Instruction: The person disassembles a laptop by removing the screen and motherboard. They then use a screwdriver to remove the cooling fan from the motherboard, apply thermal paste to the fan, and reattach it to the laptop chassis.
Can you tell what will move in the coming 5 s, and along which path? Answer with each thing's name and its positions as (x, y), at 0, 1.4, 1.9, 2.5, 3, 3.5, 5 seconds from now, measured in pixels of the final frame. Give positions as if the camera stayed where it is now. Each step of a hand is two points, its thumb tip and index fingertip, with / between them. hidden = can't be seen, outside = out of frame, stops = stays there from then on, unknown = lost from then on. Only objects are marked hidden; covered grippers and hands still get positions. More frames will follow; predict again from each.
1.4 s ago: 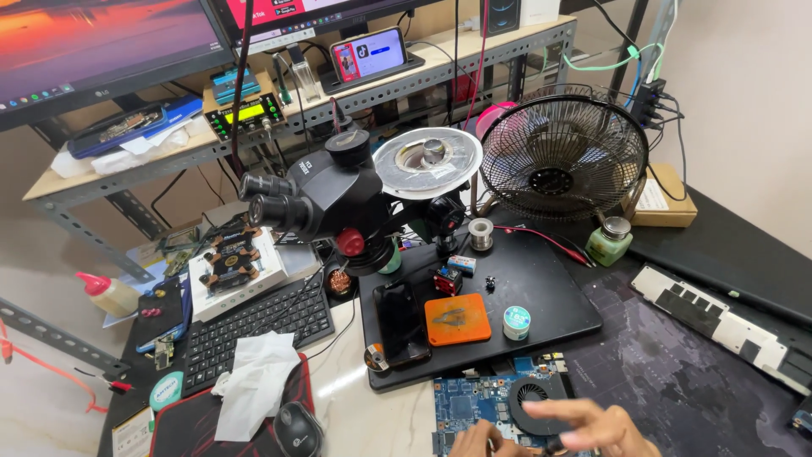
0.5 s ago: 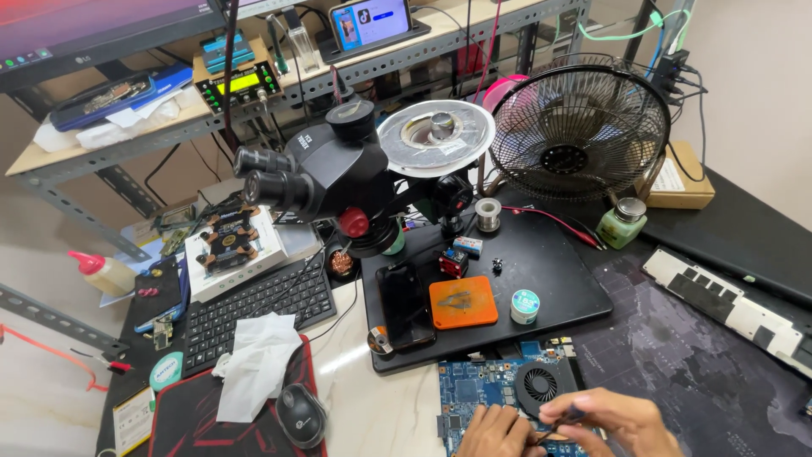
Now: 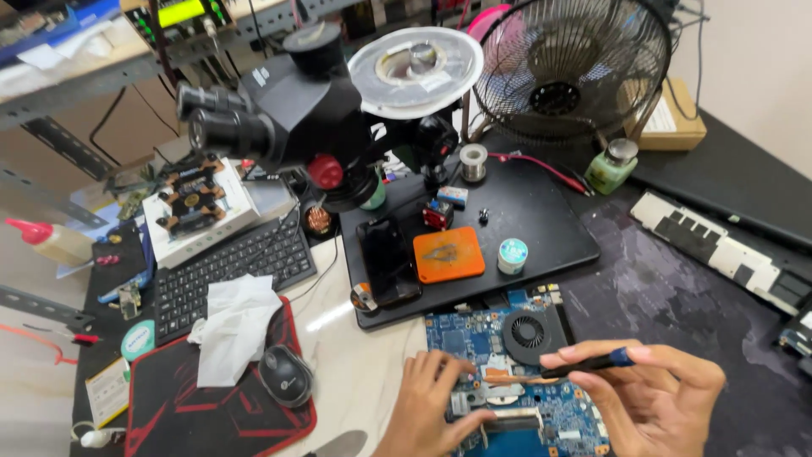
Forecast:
left hand: (493, 417)/(468, 371) (472, 388)/(468, 391) (473, 388)/(464, 389) stops
right hand: (584, 370)/(637, 338) (487, 392)/(503, 382) (505, 376)/(511, 375) (491, 375)/(507, 373) (510, 386)/(515, 379) (507, 390)/(494, 380) (502, 379)/(508, 384)

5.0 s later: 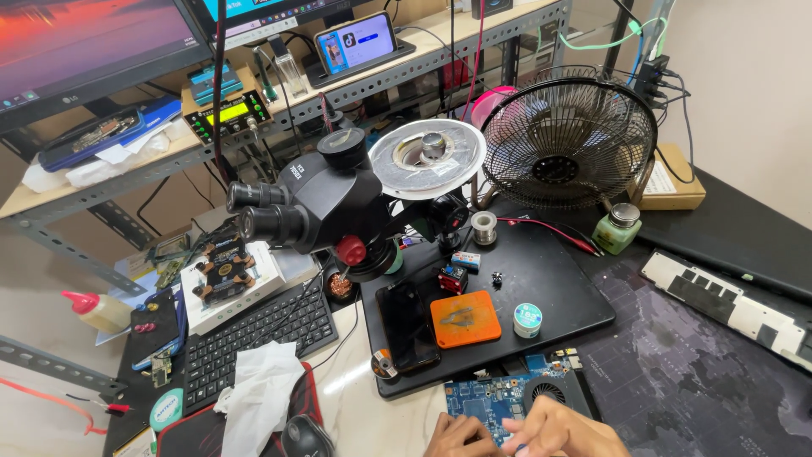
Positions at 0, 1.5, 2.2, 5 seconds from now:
dark precision screwdriver: hidden (513, 433) (512, 438) (732, 450)
left hand: (497, 454)/(485, 455) outside outside outside
right hand: (527, 445)/(532, 451) (529, 437)/(531, 417) (528, 447)/(528, 421) unknown

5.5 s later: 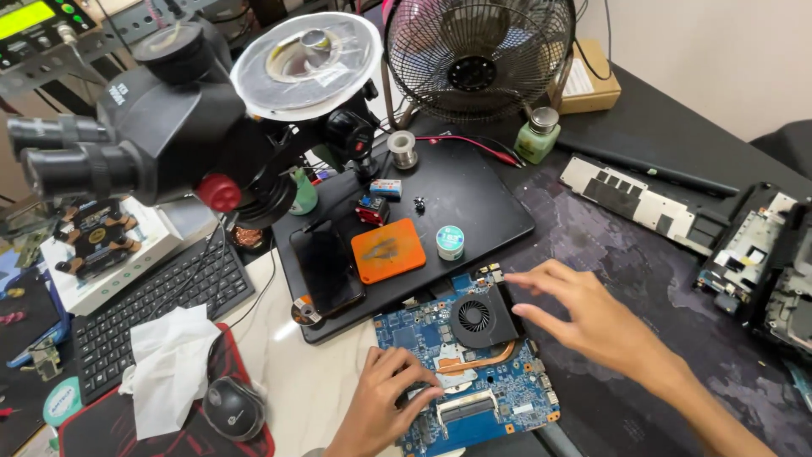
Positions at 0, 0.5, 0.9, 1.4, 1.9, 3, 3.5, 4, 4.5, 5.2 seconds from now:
blue laptop motherboard: (469, 374) (475, 378) (473, 383) (468, 381) (487, 312) (495, 302) (497, 310) (500, 310) (494, 298) (463, 378)
black cooling fan with copper heatsink: (476, 316) (481, 324) (483, 336) (490, 341) (505, 327) (494, 314) (496, 320) (499, 320) (497, 308) (498, 327)
left hand: (441, 395)/(430, 387) (470, 338)/(445, 296) (476, 364)/(439, 319) (485, 362)/(445, 320) (492, 345)/(453, 305) (489, 336)/(463, 306) (488, 334)/(469, 325) (487, 337)/(470, 329) (489, 333)/(466, 313) (488, 340)/(444, 304)
right hand: (520, 316)/(509, 281) (502, 331)/(512, 281) (500, 328)/(511, 289) (512, 323)/(520, 283) (528, 313)/(554, 288) (508, 307)/(521, 289) (505, 313)/(513, 300) (507, 317)/(516, 309) (514, 304)/(522, 302) (511, 365)/(506, 284)

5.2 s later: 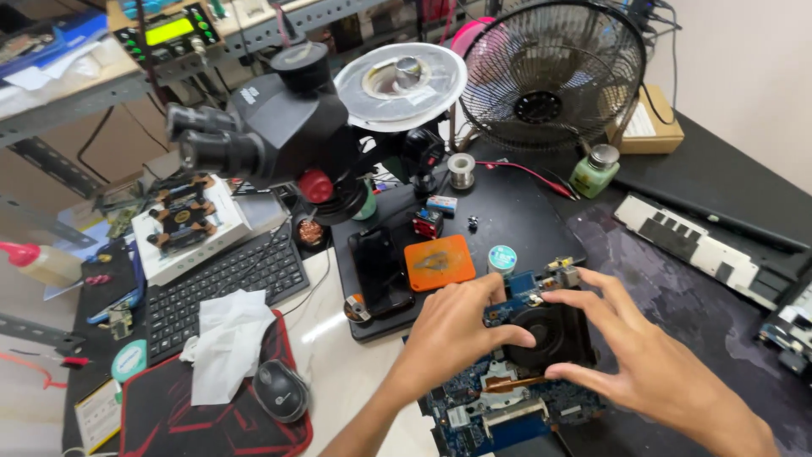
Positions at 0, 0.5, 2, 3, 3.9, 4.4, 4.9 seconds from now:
black cooling fan with copper heatsink: (543, 334) (516, 329) (520, 315) (577, 346) (644, 330) stops
small white paste jar with teal lid: (502, 261) (502, 261) (502, 261) (502, 261) (501, 261) (487, 282) (492, 296)
left hand: (533, 345)/(491, 307) (503, 336)/(474, 319) (438, 314)/(465, 317) (512, 366)/(510, 311) (507, 273)/(490, 252) (487, 298)/(475, 259) (497, 317)/(492, 285)
right hand: (552, 373)/(553, 295) (535, 380)/(515, 298) (543, 354)/(526, 295) (591, 327)/(569, 308) (646, 303)/(660, 272) (487, 296)/(493, 262) (506, 316)/(492, 281)

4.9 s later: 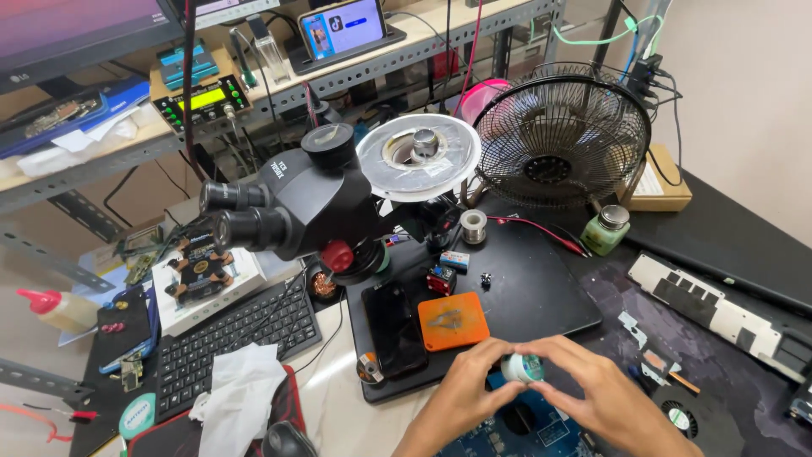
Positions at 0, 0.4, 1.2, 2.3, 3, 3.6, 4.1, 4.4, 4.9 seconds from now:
blue laptop motherboard: (520, 434) (520, 434) (520, 434) (520, 434) (520, 434) (520, 434) (520, 434) (520, 434) outside
small white paste jar with teal lid: (523, 368) (524, 369) (529, 370) (541, 371) (460, 343) (336, 307) (328, 308) stops
left hand: (526, 387)/(520, 352) (528, 395)/(519, 354) (524, 391)/(520, 353) (538, 392)/(532, 356) (476, 400)/(453, 349) (347, 424)/(330, 407) (371, 424)/(360, 408) (387, 426)/(378, 409) (499, 405)/(490, 382)
right hand: (536, 387)/(520, 349) (524, 364)/(543, 367) (521, 389)/(541, 354) (526, 373)/(544, 360) (471, 362)/(472, 327) (338, 319)/(340, 294) (335, 341)/(334, 296) (453, 362)/(449, 334) (555, 379)/(550, 353)

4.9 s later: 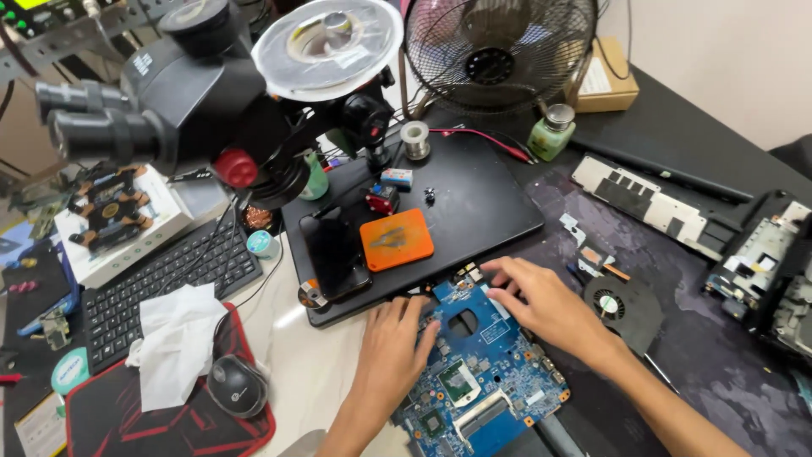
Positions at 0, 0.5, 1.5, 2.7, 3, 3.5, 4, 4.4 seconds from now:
blue laptop motherboard: (476, 371) (482, 362) (477, 332) (475, 306) (484, 300) (515, 320) (607, 312) (567, 328)
short cable with small white connector: hidden hidden (519, 268) (623, 201) (589, 270) (807, 258) outside hidden
left hand: (436, 322)/(427, 302) (452, 291)/(433, 270) (463, 297)/(469, 269) (463, 288)/(459, 277) (462, 283)/(460, 269) (446, 294)/(446, 280) (518, 256)/(521, 257) (491, 260)/(495, 263)
right hand: (491, 293)/(487, 268) (497, 289)/(490, 259) (511, 286)/(510, 261) (622, 199)/(625, 188) (593, 275)/(589, 263) (811, 264)/(806, 251) outside (603, 337)/(622, 251)

